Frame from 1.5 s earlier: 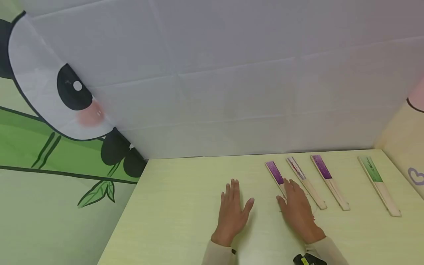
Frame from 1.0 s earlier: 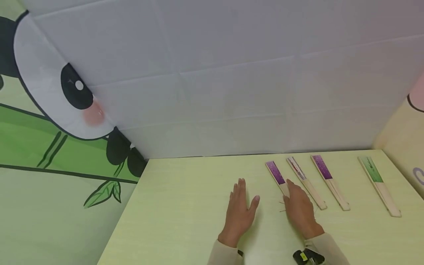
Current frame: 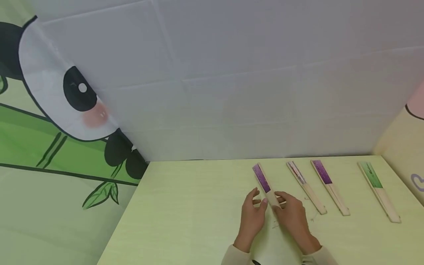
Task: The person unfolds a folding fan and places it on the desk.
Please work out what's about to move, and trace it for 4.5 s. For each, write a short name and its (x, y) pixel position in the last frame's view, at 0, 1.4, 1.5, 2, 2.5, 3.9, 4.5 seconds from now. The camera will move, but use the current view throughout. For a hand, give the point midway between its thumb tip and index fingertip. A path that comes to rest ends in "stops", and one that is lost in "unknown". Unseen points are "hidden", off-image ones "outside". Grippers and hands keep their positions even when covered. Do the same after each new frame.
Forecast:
purple folding fan with red tassel: (268, 192) (263, 197) (263, 197) (262, 195) (262, 194) (259, 188) (258, 185)
left hand: (256, 192) (257, 198) (257, 199) (253, 200) (250, 198) (238, 197) (234, 197)

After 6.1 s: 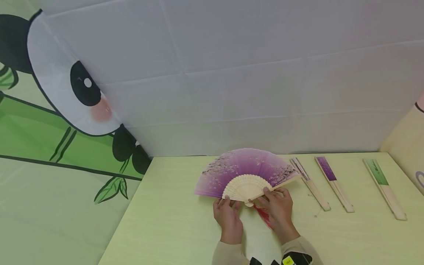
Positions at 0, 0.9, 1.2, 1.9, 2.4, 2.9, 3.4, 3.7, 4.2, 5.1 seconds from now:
purple folding fan with red tassel: (247, 175) (226, 175) (221, 177) (214, 176) stops
left hand: (220, 193) (200, 191) (194, 191) (188, 189) (188, 192) (188, 193) (195, 192) (201, 190) (217, 191) (237, 193)
right hand: (262, 188) (240, 183) (234, 184) (227, 181) (225, 186) (229, 188) (243, 188) (250, 188) (263, 187) (282, 184)

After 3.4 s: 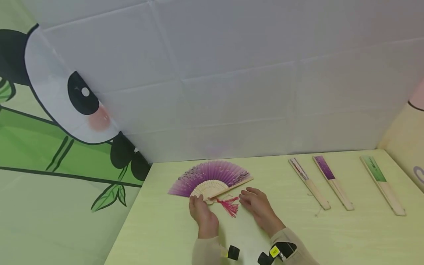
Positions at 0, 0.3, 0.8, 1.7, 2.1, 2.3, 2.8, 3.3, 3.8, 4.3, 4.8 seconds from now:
white folding fan with red blossoms: (308, 182) (308, 182) (308, 182) (308, 182) (308, 182) (308, 182) (308, 182) (309, 181) (307, 183) (288, 185) (280, 190)
left hand: (191, 196) (196, 194) (213, 195) (233, 196) (239, 196) (242, 196) (249, 196) (259, 197) (270, 198) (275, 197) (275, 196)
right hand: (239, 190) (246, 190) (259, 189) (279, 185) (291, 182) (296, 181) (306, 182) (308, 187) (306, 189) (288, 194) (279, 197)

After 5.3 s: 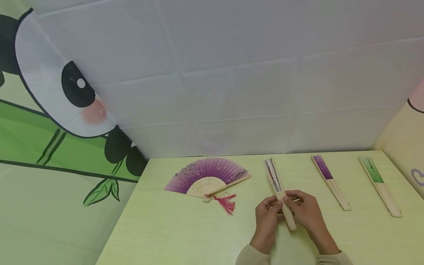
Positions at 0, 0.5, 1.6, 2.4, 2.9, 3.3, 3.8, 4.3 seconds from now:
white folding fan with red blossoms: (280, 193) (279, 193) (279, 189) (276, 185) (275, 184) stops
left hand: (275, 197) (275, 198) (268, 198) (260, 197) (257, 197) (256, 198) (254, 200) (251, 201)
right hand: (277, 195) (277, 196) (280, 195) (285, 193) (287, 192) (289, 193) stops

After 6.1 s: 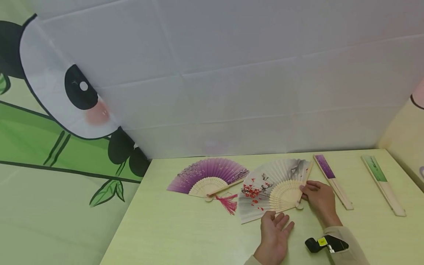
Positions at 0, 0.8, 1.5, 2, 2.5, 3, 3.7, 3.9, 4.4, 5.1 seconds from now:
purple folding fan without tassel: (333, 180) (333, 180) (333, 180) (333, 180) (333, 180) (329, 182) (326, 182) (321, 180) (299, 184) (292, 190)
left hand: (268, 213) (286, 206) (293, 201) (293, 200) (294, 199) (293, 200) (292, 197) (293, 195) (288, 190) (287, 193)
right hand: (297, 184) (312, 184) (325, 182) (332, 183) (330, 183) (327, 185) (323, 186) (318, 185) (297, 190) (289, 191)

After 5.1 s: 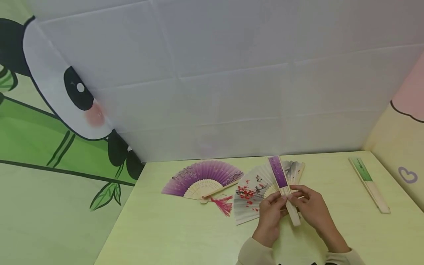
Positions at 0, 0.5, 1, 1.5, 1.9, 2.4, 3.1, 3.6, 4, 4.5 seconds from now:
purple folding fan without tassel: (285, 188) (288, 189) (289, 188) (287, 188) (287, 186) (288, 184) (291, 183) (295, 182) (305, 183) (315, 189)
left hand: (280, 192) (282, 195) (280, 195) (276, 195) (273, 194) (270, 195) (269, 199) (273, 200) (282, 205) (296, 213)
right hand: (282, 191) (288, 192) (290, 193) (291, 193) (294, 194) (299, 194) (305, 194) (312, 195) (321, 196) (333, 198)

